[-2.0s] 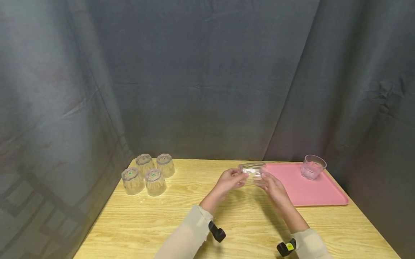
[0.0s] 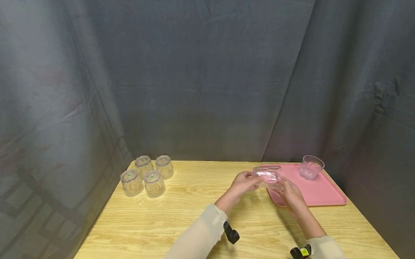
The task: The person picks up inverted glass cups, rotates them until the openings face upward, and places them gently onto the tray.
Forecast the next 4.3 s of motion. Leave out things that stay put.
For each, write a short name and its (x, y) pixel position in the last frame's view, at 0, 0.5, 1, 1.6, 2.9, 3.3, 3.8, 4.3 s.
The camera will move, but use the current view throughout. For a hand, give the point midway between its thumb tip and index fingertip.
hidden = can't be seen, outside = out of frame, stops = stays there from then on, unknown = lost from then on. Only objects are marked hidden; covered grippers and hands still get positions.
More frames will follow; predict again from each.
clear glass cup: (267, 176) (271, 176) (275, 177) (281, 178) (295, 177) (304, 177) (310, 179) (316, 181)
left hand: (263, 177) (266, 178) (270, 179) (278, 181) (288, 181) (285, 182) (278, 190) (276, 196)
right hand: (280, 177) (283, 178) (289, 180) (296, 181) (310, 182) (318, 180) (330, 177) (335, 177)

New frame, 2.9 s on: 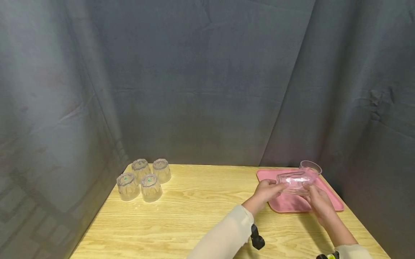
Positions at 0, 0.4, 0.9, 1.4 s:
clear glass cup: (293, 182) (302, 182) (308, 184) (313, 186)
left hand: (286, 186) (283, 187) (276, 195) (274, 200)
right hand: (307, 187) (316, 185) (327, 182) (333, 183)

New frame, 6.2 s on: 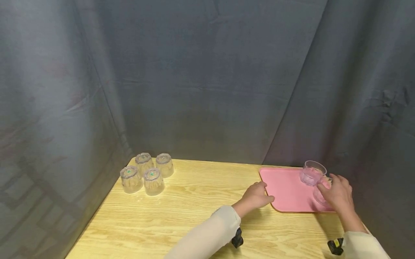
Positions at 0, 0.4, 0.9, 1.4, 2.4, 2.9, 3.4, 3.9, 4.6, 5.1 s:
left hand: (275, 194) (268, 195) (257, 194) (250, 195) (218, 185) (201, 182) (184, 178) (173, 176) (160, 175) (156, 177)
right hand: (332, 180) (316, 179) (303, 181) (294, 184) (282, 184) (276, 185) (271, 185) (265, 186) (255, 185) (249, 186)

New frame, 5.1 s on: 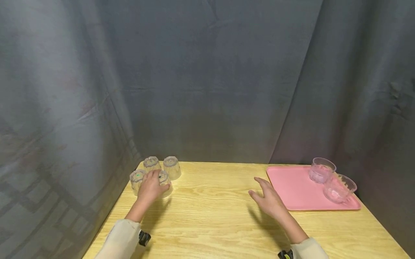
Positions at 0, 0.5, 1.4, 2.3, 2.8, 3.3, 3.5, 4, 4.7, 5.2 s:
clear glass cup: (163, 183) (163, 184) (163, 184) (175, 184) (178, 184) (184, 183) (187, 183) (193, 183) (196, 182) (199, 182)
left hand: (164, 179) (162, 180) (161, 181) (169, 180) (174, 182) (179, 182) (181, 182) (186, 183) (191, 183) (195, 185)
right hand: (256, 185) (250, 186) (236, 190) (227, 190) (222, 190) (217, 189) (216, 188) (211, 186) stops

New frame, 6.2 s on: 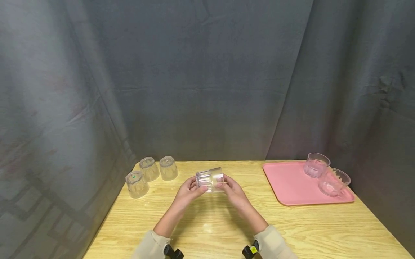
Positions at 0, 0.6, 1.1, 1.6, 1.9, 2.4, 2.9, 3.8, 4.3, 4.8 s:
clear glass cup: (209, 180) (215, 179) (223, 178) (228, 178) (231, 177) (235, 176) (241, 175) (250, 173) (255, 172) (260, 172)
left hand: (205, 184) (211, 182) (217, 181) (223, 181) (226, 181) (230, 180) (236, 178) (244, 175) (250, 175) (255, 176)
right hand: (220, 180) (226, 179) (233, 178) (239, 178) (241, 178) (246, 176) (252, 175) (262, 174) (267, 173) (273, 173)

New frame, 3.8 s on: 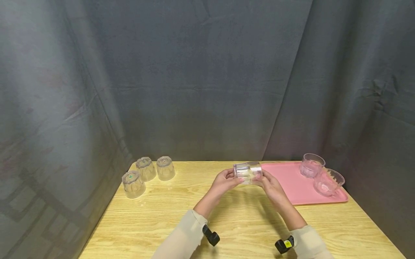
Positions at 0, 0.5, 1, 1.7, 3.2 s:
clear glass cup: (248, 173) (253, 172) (257, 172) (262, 171) (278, 165)
left hand: (242, 175) (247, 175) (252, 175) (258, 175) (270, 182)
right hand: (260, 174) (265, 173) (270, 173) (277, 172) (293, 162)

